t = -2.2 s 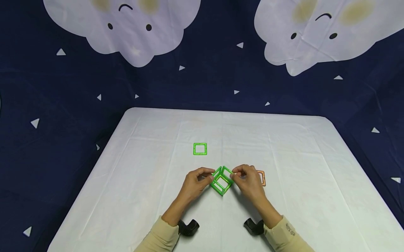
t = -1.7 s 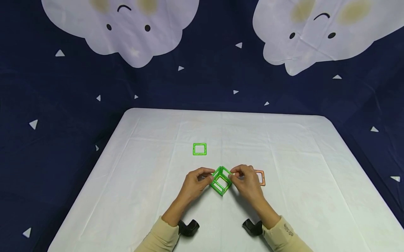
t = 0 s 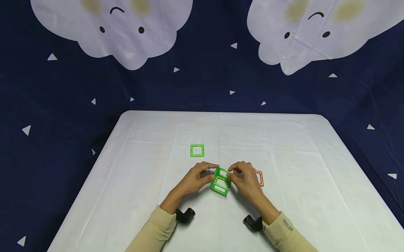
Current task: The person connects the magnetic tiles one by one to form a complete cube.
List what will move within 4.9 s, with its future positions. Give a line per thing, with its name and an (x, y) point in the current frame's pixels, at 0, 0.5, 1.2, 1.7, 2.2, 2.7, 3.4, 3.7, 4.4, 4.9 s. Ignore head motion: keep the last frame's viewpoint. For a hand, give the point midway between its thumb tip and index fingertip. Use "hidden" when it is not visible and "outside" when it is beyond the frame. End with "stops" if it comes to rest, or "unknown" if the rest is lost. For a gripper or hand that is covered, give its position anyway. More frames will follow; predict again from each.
left hand: (218, 172) (219, 175) (217, 178) (215, 181) stops
right hand: (229, 173) (232, 169) (234, 166) (231, 152) (222, 144) (213, 141) (204, 142) (202, 143) (199, 145) (199, 145)

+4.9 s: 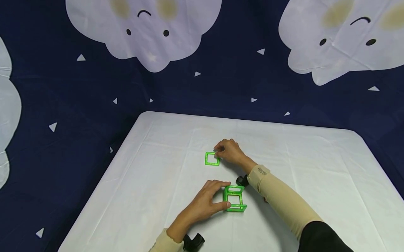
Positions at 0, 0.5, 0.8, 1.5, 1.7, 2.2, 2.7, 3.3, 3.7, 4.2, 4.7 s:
green square magnetic tile: (212, 159) (212, 159) (213, 159) (213, 159) (213, 159) (213, 158) (213, 159) (216, 158) (219, 156) (222, 156) (231, 158)
right hand: (215, 153) (214, 154) (215, 154) (216, 154) (216, 154) (217, 153) (217, 154) (221, 153) (223, 152) (228, 153) (237, 156)

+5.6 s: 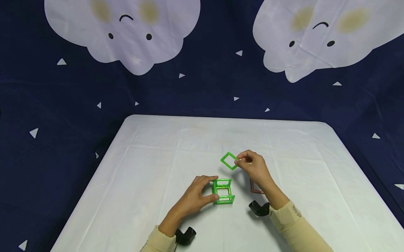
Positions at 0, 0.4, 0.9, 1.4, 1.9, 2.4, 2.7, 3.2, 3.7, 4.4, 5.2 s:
green square magnetic tile: (230, 161) (234, 167) (238, 176) (240, 182) (239, 188) (238, 189) (236, 190) (235, 189) stops
right hand: (237, 161) (241, 168) (245, 178) (247, 184) (246, 189) (244, 191) (241, 191) (238, 190) (237, 190) (239, 188) (234, 187)

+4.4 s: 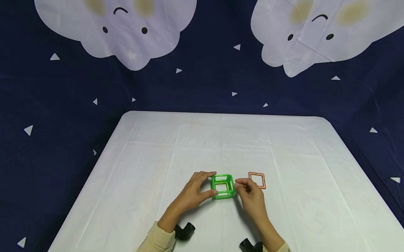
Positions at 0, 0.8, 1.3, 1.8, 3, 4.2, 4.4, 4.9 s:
right hand: (237, 183) (232, 182) (234, 181) (247, 177) (263, 180) stops

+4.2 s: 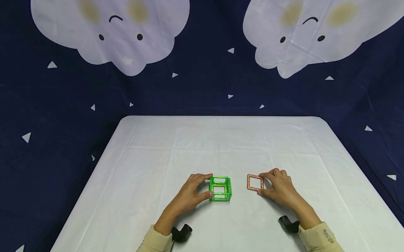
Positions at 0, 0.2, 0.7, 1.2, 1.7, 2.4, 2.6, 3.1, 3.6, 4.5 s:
orange square magnetic tile: (255, 183) (255, 183) (254, 180) (251, 176) (245, 175) (234, 176) (231, 177) (223, 180) (220, 183) (220, 183)
right hand: (260, 184) (260, 184) (259, 182) (255, 180) (250, 178) (239, 179) (235, 180) (228, 183) (225, 185) (224, 186)

